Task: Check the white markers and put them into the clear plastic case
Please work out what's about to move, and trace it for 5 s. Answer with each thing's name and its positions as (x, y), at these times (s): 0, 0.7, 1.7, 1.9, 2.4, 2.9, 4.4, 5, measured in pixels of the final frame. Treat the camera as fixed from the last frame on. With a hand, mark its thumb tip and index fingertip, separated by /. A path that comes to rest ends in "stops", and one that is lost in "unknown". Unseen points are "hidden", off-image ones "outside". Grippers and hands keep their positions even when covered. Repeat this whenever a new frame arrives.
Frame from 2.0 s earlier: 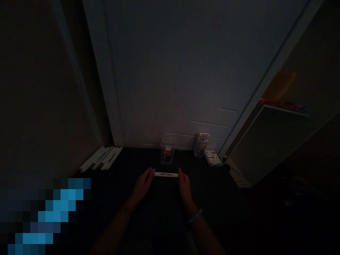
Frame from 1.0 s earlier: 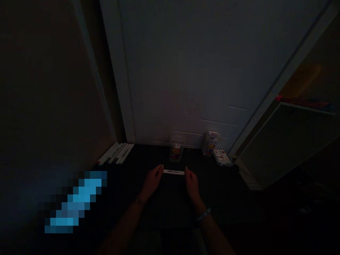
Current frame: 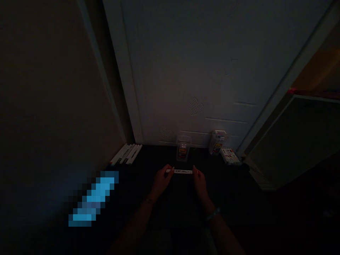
left hand: (174, 170)/(173, 174) (174, 169)/(174, 173) (174, 170)/(175, 174) (175, 171)/(174, 175) (175, 171)/(176, 174) (175, 171)/(176, 174) (168, 165)/(171, 166) (169, 166)/(169, 164)
right hand: (194, 168)/(192, 176) (195, 167)/(192, 175) (195, 169)/(194, 178) (195, 169)/(194, 178) (196, 168)/(194, 177) (196, 168)/(194, 176) (194, 168)/(191, 168) (195, 168)/(193, 167)

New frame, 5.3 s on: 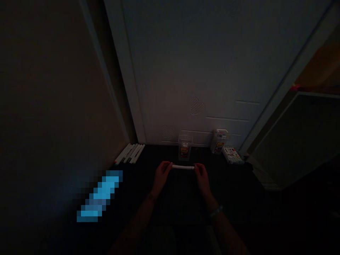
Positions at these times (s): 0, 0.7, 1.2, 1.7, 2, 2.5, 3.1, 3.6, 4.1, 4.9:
white marker: (183, 167) (183, 167) (177, 169) (177, 167) (176, 170) (196, 168) (191, 167) (200, 164) (196, 156) (190, 143)
left hand: (172, 165)/(172, 164) (173, 165)/(172, 164) (170, 163)/(169, 162) (181, 174)/(178, 161) (177, 170)/(181, 167) (183, 176)/(184, 166) (179, 170)/(181, 169) (186, 167)/(176, 150) (186, 160)/(181, 151) (186, 161)/(183, 151)
right hand: (197, 167)/(195, 165) (197, 167)/(195, 165) (188, 173)/(184, 171) (185, 175)/(182, 173) (182, 178)/(179, 173) (190, 170)/(189, 168) (204, 165)/(200, 163) (212, 165)/(207, 168) unknown

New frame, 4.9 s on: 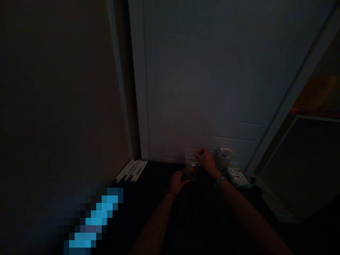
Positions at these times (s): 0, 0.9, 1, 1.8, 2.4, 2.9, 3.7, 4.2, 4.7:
white marker: (137, 170) (137, 170) (137, 170) (137, 170) (137, 170) (140, 168) (189, 185) (188, 187) (188, 184)
left hand: (189, 180)/(186, 169) (188, 180)/(187, 170) (188, 180)/(187, 169) (188, 178)/(184, 166) (170, 170)/(168, 163) (146, 175)/(144, 171) (181, 183)/(180, 192) (182, 182)/(184, 186) (177, 181)/(181, 181)

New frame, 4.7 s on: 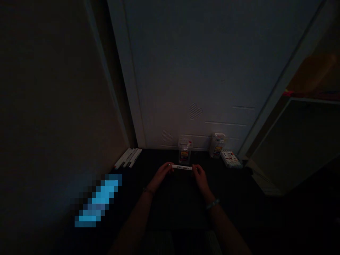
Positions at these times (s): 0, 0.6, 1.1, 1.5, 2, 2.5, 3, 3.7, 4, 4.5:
left hand: (172, 165)/(176, 166) (171, 165)/(174, 166) (171, 164)/(171, 171) (171, 165)/(174, 165) (172, 165)/(174, 167) (171, 165)/(174, 165) (169, 164)/(174, 164) stops

